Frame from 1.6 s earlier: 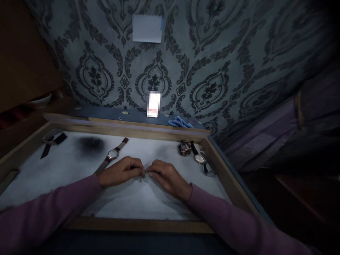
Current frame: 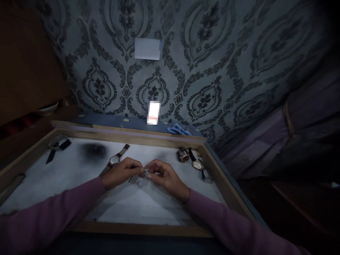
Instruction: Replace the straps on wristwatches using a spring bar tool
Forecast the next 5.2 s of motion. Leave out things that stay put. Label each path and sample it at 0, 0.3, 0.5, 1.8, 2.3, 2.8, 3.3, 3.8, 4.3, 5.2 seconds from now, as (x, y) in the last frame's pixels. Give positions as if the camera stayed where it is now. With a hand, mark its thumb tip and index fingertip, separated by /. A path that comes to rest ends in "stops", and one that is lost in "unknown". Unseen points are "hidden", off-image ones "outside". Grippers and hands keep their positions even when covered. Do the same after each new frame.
silver spring bar tool: (147, 170) (149, 165) (152, 161) (150, 165) (151, 164) (154, 162) (151, 167) (156, 167) (162, 167) (161, 164)
left hand: (148, 170)/(143, 178) (145, 164)/(141, 172) (147, 163)/(143, 171) (146, 173)/(144, 178) (144, 178)/(144, 179) (142, 177)/(141, 181) (142, 177)/(141, 181) (154, 166)/(149, 169) (152, 165)/(150, 169) (151, 165)/(151, 168)
right hand: (145, 175)/(145, 170) (147, 165)/(146, 164) (147, 162)/(147, 162) (147, 162)/(149, 168) (149, 161)/(151, 168) (149, 162)/(153, 167) (150, 168)/(151, 173) (150, 168)/(153, 174) (161, 168)/(158, 166) (162, 166)/(159, 168)

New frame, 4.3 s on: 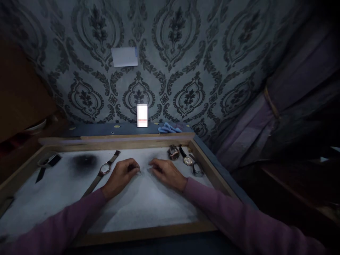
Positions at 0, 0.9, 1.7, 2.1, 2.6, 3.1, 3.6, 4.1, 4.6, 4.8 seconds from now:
silver spring bar tool: (151, 168) (151, 166) (150, 168) (150, 168) (150, 168) (150, 168) (144, 175) (142, 175) (140, 168) (140, 167)
left hand: (140, 168)/(139, 172) (139, 168)/(139, 171) (141, 170)/(139, 173) (142, 171)/(142, 176) (144, 173)/(142, 180) (141, 169)/(140, 174) (139, 168)/(140, 173) (138, 164)/(137, 169) (140, 168)/(140, 172) (119, 160)/(121, 160)
right hand: (151, 170)/(148, 168) (152, 167)/(149, 169) (151, 168)/(149, 171) (151, 169)/(149, 171) (151, 169)/(149, 171) (151, 169)/(149, 171) (147, 175)/(143, 177) (145, 177)/(141, 178) (140, 174)/(134, 167) (140, 171)/(137, 167)

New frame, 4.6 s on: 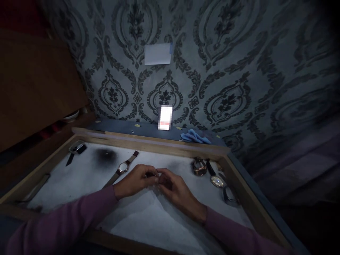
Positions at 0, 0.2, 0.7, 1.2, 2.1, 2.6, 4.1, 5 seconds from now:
wristwatch with brown strap: (123, 167) (124, 167) (125, 167) (133, 165) (152, 176) stops
silver spring bar tool: (159, 178) (159, 176) (156, 175) (156, 177) (162, 174) (162, 175) (166, 186) (166, 187)
left hand: (160, 180)/(159, 183) (138, 164)/(140, 164) (126, 171)/(122, 168) (136, 167)/(133, 168) (151, 177)/(154, 181) (149, 176)/(147, 179) (157, 191)/(152, 176) (153, 195)/(161, 196)
right hand: (158, 184)/(153, 175) (158, 181)/(155, 175) (157, 180)/(159, 184) (155, 180)/(160, 187) (163, 177)/(159, 175) (163, 175)/(161, 180) (167, 185)/(168, 188) (169, 185)/(171, 189)

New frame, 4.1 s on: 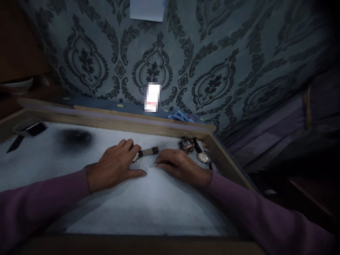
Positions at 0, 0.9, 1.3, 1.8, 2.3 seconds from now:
left hand: (144, 172)/(138, 157) (140, 177)/(149, 176) (137, 176)/(150, 173) (138, 175)/(146, 178) (138, 174)/(146, 180)

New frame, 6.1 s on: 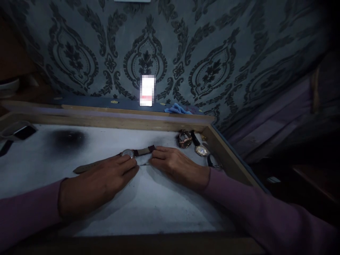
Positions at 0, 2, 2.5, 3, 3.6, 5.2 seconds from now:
silver spring bar tool: (144, 164) hidden (142, 166) (143, 164) (144, 162) (133, 171)
left hand: (134, 173)/(139, 178) (133, 171)/(132, 170) (115, 154)/(119, 153) (49, 141)/(71, 136) (124, 163)/(125, 167) unknown

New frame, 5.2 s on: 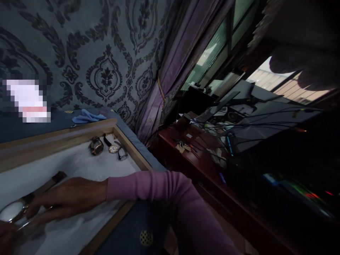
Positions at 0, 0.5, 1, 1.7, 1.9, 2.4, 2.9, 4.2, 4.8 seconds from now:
silver spring bar tool: (31, 222) (29, 222) (45, 203) (39, 204) (35, 205) (32, 200) (45, 188) (44, 196) (46, 193)
right hand: (40, 229)/(31, 220) (27, 212)/(37, 211) (39, 206)/(44, 203) (39, 202)/(50, 207) (35, 202)/(51, 207) (24, 200)/(35, 197) (37, 181)/(50, 184) (39, 201)/(35, 208) (49, 196)/(33, 198)

